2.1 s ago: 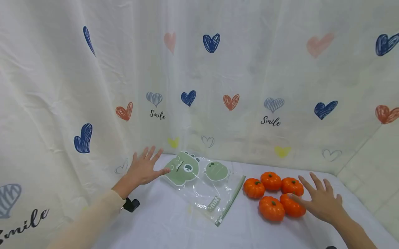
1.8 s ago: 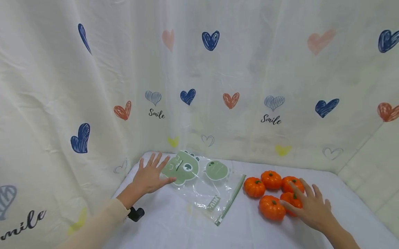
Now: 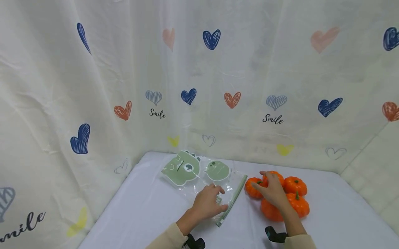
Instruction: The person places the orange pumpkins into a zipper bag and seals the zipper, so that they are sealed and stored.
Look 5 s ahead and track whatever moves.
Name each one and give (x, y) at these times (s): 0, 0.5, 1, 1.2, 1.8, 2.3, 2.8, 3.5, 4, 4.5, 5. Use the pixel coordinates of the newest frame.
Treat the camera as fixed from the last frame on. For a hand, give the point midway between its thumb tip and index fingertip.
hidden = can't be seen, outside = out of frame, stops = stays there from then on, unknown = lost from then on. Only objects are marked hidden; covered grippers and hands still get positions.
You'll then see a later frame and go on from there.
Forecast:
clear zipper bag with green dinosaur print: (205, 183) (205, 184) (205, 184) (205, 183) (204, 179) (203, 177) (200, 174) (200, 174) (201, 173) stops
small orange pumpkin: (254, 187) (255, 188) (254, 188) (255, 188) (254, 188) (255, 189) (256, 187) (253, 181) (245, 182) (236, 183) (233, 187)
left hand: (231, 202) (229, 213) (224, 211) (222, 211) (219, 197) (220, 194) (217, 188) (216, 185) (217, 185) (219, 186) (222, 186)
right hand: (261, 179) (261, 184) (260, 186) (260, 186) (260, 187) (260, 186) (261, 184) (257, 179) (250, 179) (241, 181) (239, 186)

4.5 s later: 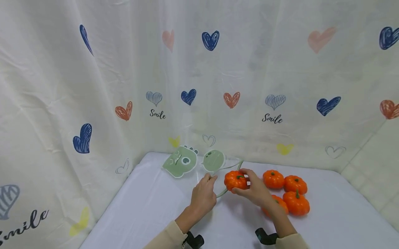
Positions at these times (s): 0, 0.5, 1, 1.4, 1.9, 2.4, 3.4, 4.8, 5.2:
small orange pumpkin: (236, 181) (233, 185) (234, 189) (232, 190) (229, 190) (227, 189) (223, 187) stops
left hand: (219, 185) (222, 184) (225, 186) (227, 187) (229, 187) (229, 187) (227, 186) (224, 183) (223, 182)
right hand: (241, 180) (239, 185) (238, 187) (237, 189) (238, 190) (238, 190) (243, 185) (278, 184) (282, 193)

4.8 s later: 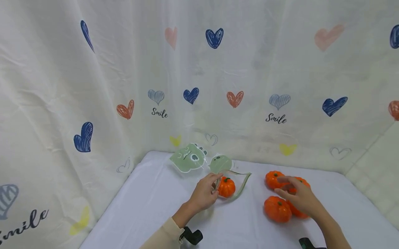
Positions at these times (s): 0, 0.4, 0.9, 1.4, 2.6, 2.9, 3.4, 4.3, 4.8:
small orange pumpkin: (277, 209) (277, 209) (277, 209) (271, 208) (267, 207) (266, 204) (257, 192) (244, 193) (240, 194)
right hand: (282, 186) (286, 195) (285, 202) (277, 207) (273, 206) (271, 203) (262, 190) (248, 192) (245, 192)

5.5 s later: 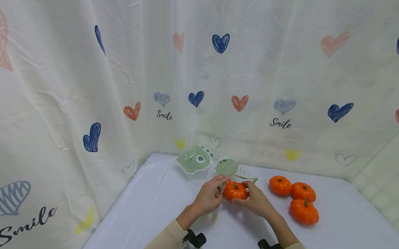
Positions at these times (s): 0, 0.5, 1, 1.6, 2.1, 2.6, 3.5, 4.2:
small orange pumpkin: (235, 192) (233, 191) (232, 193) (232, 194) (229, 193) (228, 193) stops
right hand: (242, 193) (238, 192) (238, 193) (237, 195) (237, 195) (236, 196) (249, 194) (271, 183)

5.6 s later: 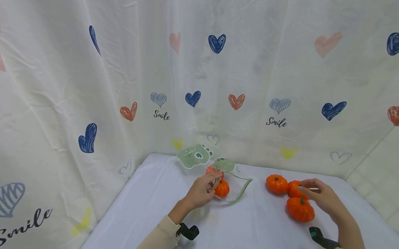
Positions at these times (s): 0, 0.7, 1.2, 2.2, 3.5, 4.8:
small orange pumpkin with long stem: (300, 209) (300, 209) (300, 209) (300, 207) (292, 196) (277, 187)
right hand: (306, 185) (309, 202) (309, 206) (308, 204) (302, 193) (286, 185)

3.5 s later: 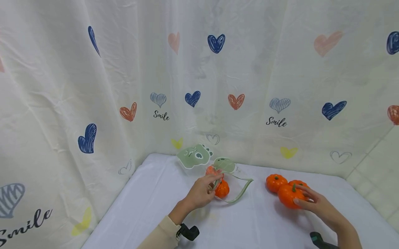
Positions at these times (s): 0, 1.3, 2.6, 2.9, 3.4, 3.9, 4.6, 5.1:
small orange pumpkin with long stem: (292, 196) (276, 187) (254, 192) (249, 194) (241, 196) (236, 197) (230, 193) (227, 192)
right hand: (302, 193) (286, 184) (261, 189) (255, 191) (247, 194) (242, 195) (238, 192) (235, 193)

